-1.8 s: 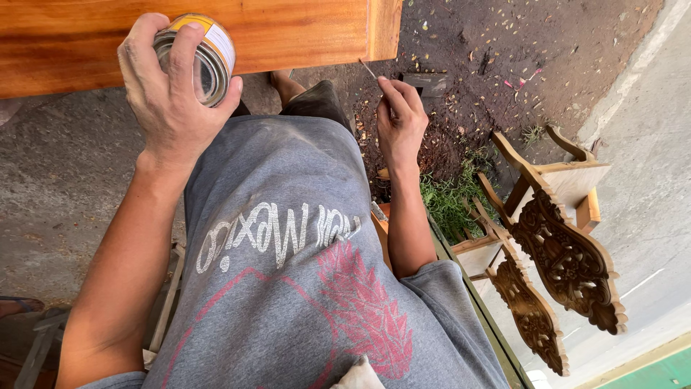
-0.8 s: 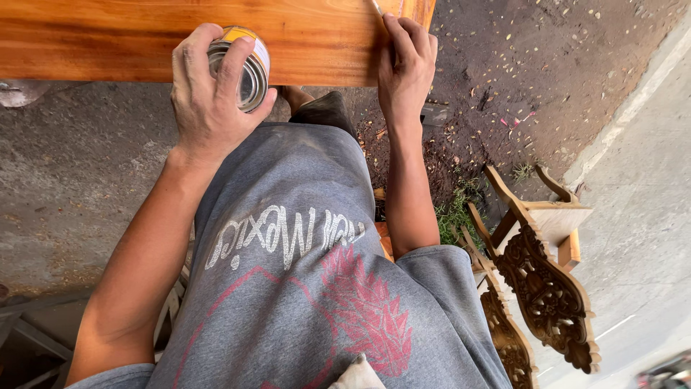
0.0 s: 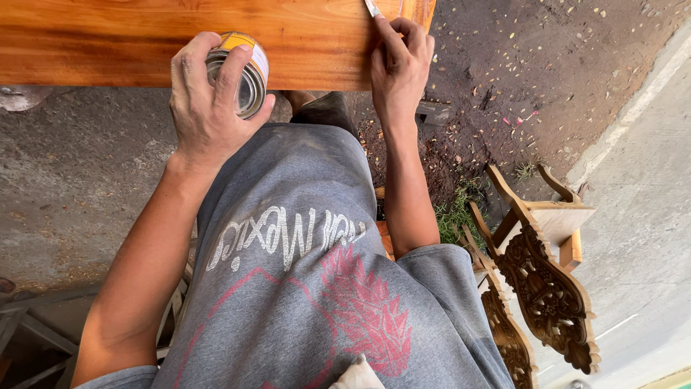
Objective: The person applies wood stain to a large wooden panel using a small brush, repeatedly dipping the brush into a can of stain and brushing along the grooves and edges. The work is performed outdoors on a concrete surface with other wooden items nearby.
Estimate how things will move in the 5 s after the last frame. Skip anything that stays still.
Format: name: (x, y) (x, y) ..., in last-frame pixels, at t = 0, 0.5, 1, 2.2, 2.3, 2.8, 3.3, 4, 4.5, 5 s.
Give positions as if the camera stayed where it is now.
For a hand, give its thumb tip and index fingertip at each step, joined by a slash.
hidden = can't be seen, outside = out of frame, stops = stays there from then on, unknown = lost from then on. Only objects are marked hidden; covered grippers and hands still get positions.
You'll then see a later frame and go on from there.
left hand: (262, 97)/(245, 55) (260, 98)/(245, 55) (265, 99)/(245, 53) (351, 107)/(331, 68) (348, 105)/(330, 68) (349, 104)/(331, 65) (351, 103)/(332, 63) (352, 105)/(334, 66) (352, 99)/(334, 59) (359, 108)/(338, 71)
right hand: (384, 48)/(382, 16) (381, 46)/(377, 19) (418, 85)/(421, 61) (442, 35)/(435, 13) (441, 35)/(433, 11) (443, 37)/(433, 10) (440, 30)/(428, 9) (446, 30)/(434, 10) (448, 37)/(429, 17) (456, 49)/(447, 29)

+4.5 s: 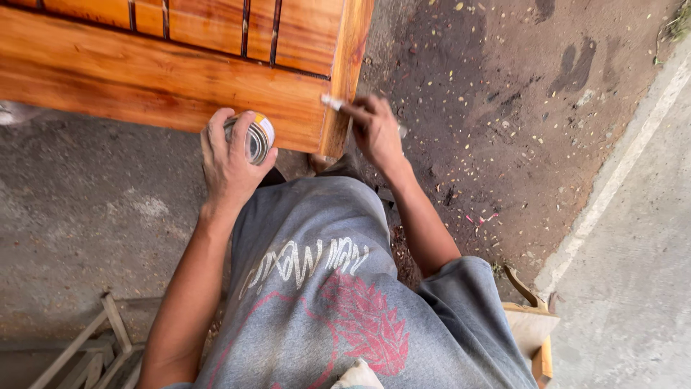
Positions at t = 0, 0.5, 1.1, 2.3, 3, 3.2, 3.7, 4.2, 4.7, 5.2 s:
left hand: (273, 148)/(250, 109) (274, 154)/(251, 118) (264, 141)/(233, 103) (324, 157)/(314, 107) (279, 150)/(247, 115) (262, 141)/(224, 110) (260, 144)/(220, 114) (256, 147)/(217, 114) stops
right hand: (360, 117)/(343, 99) (365, 125)/(356, 109) (383, 151)/(377, 136) (418, 173)/(420, 166) (406, 165)/(409, 146) (384, 152)/(380, 136) (372, 141)/(362, 129) (384, 123)/(381, 111) (377, 127)/(370, 117) (369, 131)/(363, 119)

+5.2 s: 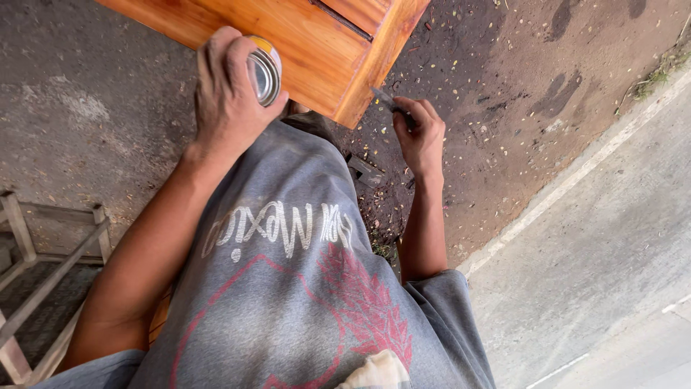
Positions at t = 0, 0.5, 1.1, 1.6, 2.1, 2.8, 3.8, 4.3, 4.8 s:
left hand: (281, 94)/(248, 42) (251, 99)/(194, 30) (168, 48)/outside (158, 37)/outside (155, 33)/outside (157, 35)/outside (158, 37)/outside (156, 35)/outside (150, 30)/outside
right hand: (398, 113)/(398, 98) (347, 129)/(348, 115) (292, 62)/(282, 41) (261, 13)/outside (257, 6)/outside outside (282, 26)/outside outside outside

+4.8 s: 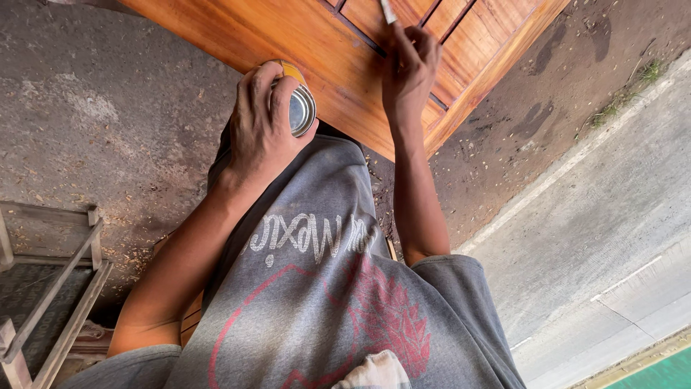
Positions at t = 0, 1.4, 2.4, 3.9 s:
left hand: (311, 114)/(293, 78) (320, 119)/(301, 82) (311, 99)/(285, 77) (464, 120)/(457, 103)
right hand: (395, 47)/(394, 21) (432, 104)/(431, 88) (524, 136)/(527, 120) (547, 49)/(546, 34)

